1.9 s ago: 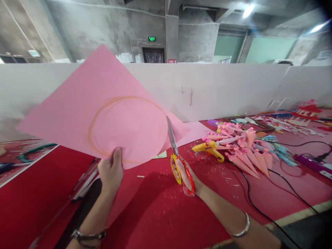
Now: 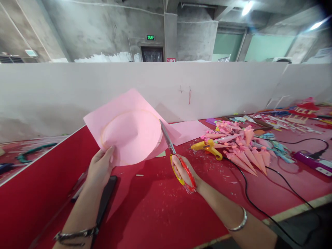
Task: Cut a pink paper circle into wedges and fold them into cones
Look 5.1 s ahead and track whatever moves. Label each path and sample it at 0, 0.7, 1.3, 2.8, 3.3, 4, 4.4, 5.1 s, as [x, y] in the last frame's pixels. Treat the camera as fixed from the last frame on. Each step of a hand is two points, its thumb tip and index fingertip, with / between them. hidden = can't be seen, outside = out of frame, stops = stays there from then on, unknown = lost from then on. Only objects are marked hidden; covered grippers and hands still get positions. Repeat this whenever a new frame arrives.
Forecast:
pink paper with drawn circle: [130, 133] [127, 133] [143, 144] [106, 122] [106, 121] [107, 123] [109, 121] [119, 124]
left hand: [116, 148]/[114, 145] [109, 148]/[107, 143] [134, 152]/[137, 141] [120, 149]/[123, 162] [123, 150]/[124, 161] [123, 150]/[123, 163] [123, 149]/[124, 162] [126, 149]/[125, 162]
right hand: [173, 157]/[174, 166] [171, 159]/[174, 168] [171, 159]/[178, 167] [171, 167]/[167, 170] [172, 162]/[171, 170] [170, 164]/[173, 171] [171, 163]/[175, 170] [172, 160]/[176, 169]

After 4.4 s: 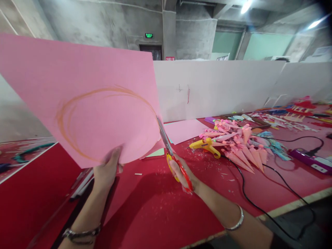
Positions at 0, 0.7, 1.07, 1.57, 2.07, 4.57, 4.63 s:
pink paper with drawn circle: [106, 120] [116, 123] [121, 124] [125, 123] [125, 124] [125, 131] [126, 131]
left hand: [121, 148]/[122, 161] [123, 148]/[124, 161] [126, 150]/[124, 162] [118, 147]/[119, 157] [114, 148]/[116, 159] [109, 145]/[109, 152] [109, 145]/[109, 152]

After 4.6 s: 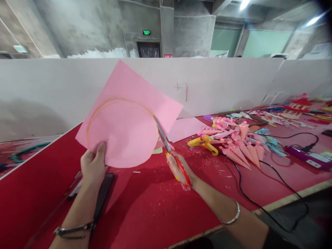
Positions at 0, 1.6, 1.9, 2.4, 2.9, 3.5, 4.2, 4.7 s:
pink paper with drawn circle: [123, 130] [129, 127] [120, 128] [120, 129] [125, 133] [124, 134] [132, 132] [128, 129]
left hand: [106, 144]/[106, 151] [115, 146]/[116, 150] [106, 144]/[107, 148] [106, 143]/[105, 146] [106, 144]/[107, 142] [104, 142]/[105, 143] [131, 151]/[131, 152] [122, 148]/[120, 161]

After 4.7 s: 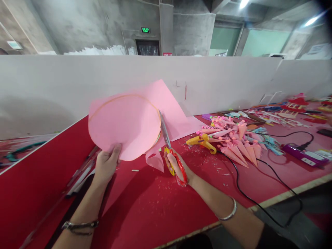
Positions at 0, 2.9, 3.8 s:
pink paper with drawn circle: [126, 127] [120, 130] [129, 134]
left hand: [120, 147]/[118, 159] [109, 142]/[110, 144] [121, 144]/[118, 138]

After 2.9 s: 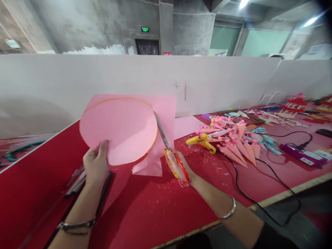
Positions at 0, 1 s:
pink paper with drawn circle: [119, 130] [129, 133]
left hand: [108, 142]/[110, 144] [121, 144]/[118, 138]

